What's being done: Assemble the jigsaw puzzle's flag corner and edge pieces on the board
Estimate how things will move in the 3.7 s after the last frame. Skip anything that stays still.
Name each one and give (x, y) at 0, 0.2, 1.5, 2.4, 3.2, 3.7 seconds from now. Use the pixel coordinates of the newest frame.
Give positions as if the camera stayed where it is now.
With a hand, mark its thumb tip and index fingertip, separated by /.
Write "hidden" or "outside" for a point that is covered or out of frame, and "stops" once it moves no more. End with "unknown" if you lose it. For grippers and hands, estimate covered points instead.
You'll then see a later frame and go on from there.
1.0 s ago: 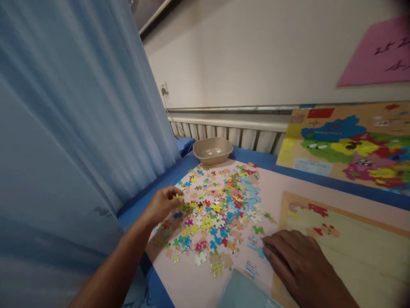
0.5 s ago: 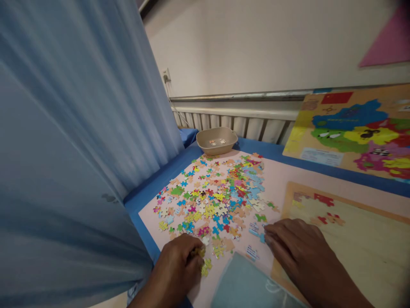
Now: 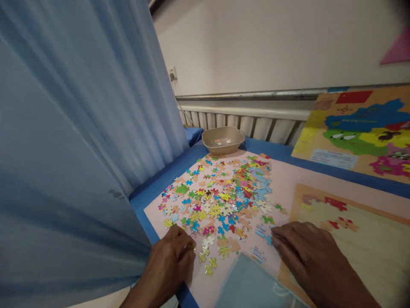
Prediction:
pale pink puzzle piece: hidden hidden hidden (250, 224) (287, 223) (290, 224)
left hand: (188, 246)/(194, 252) (186, 221)/(190, 226) (188, 226)/(191, 229) (249, 221)/(244, 225) (282, 215)/(277, 213) (271, 205)/(270, 211)
right hand: (276, 236)/(270, 234) (275, 237)/(270, 235) (274, 238)/(270, 236) (277, 239)/(271, 227) (293, 230)/(289, 221) (292, 228)/(291, 222)

